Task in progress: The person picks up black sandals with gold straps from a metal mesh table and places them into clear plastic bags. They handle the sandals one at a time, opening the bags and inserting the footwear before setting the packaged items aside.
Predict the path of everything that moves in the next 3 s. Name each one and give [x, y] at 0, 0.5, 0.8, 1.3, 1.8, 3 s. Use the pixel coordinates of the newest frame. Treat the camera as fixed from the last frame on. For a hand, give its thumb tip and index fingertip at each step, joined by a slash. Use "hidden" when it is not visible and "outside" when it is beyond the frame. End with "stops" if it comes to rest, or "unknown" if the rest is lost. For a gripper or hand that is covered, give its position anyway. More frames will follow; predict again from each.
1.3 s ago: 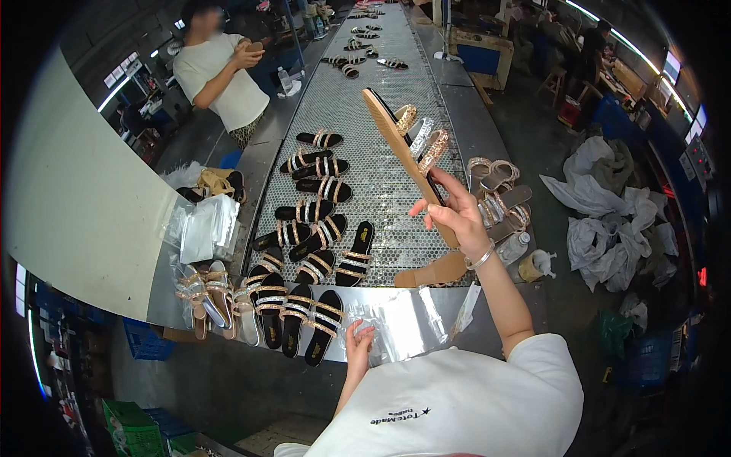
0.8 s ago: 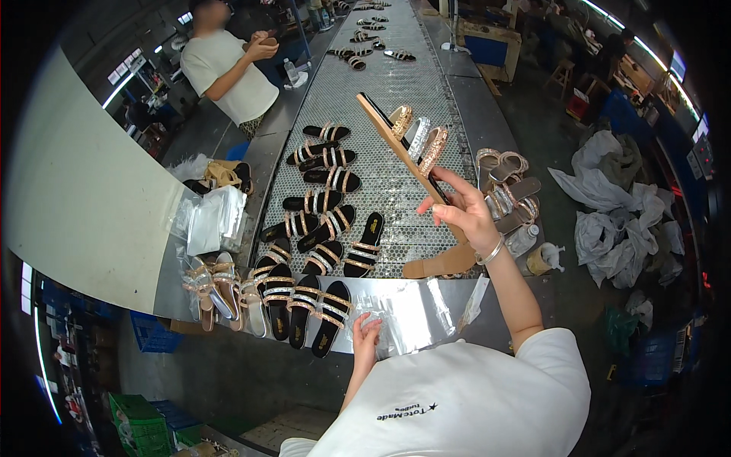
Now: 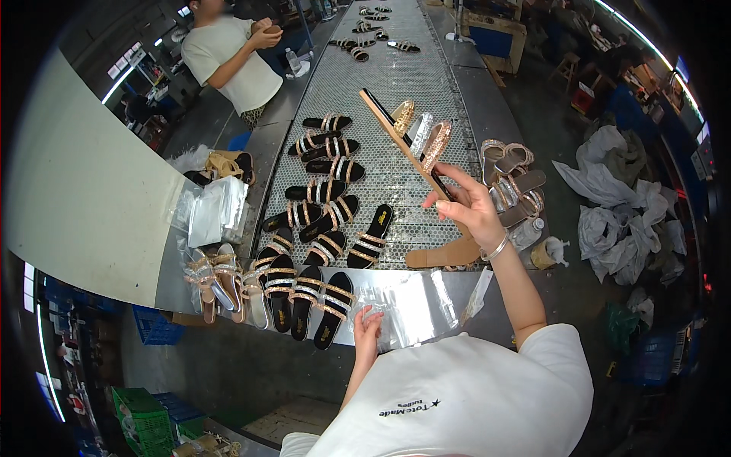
black sandal with gold and silver straps: [411, 151] [484, 280] [506, 298] stops
black sandal with gold and silver straps: [444, 255] [444, 255] [444, 255] [424, 232] [370, 292] [406, 315]
clear plastic bag: [392, 310] [392, 310] [392, 310] [372, 295] [362, 262] [348, 319]
left hand: [378, 320]/[370, 308] [376, 321]/[369, 310] [377, 317]/[371, 306] [391, 305]/[352, 279] [361, 303]/[378, 277] [386, 314]/[388, 310]
right hand: [440, 205]/[434, 164] [476, 307]/[487, 287] [473, 294]/[486, 286] [429, 244]/[438, 226] [412, 313]/[405, 289] [427, 321]/[427, 311]

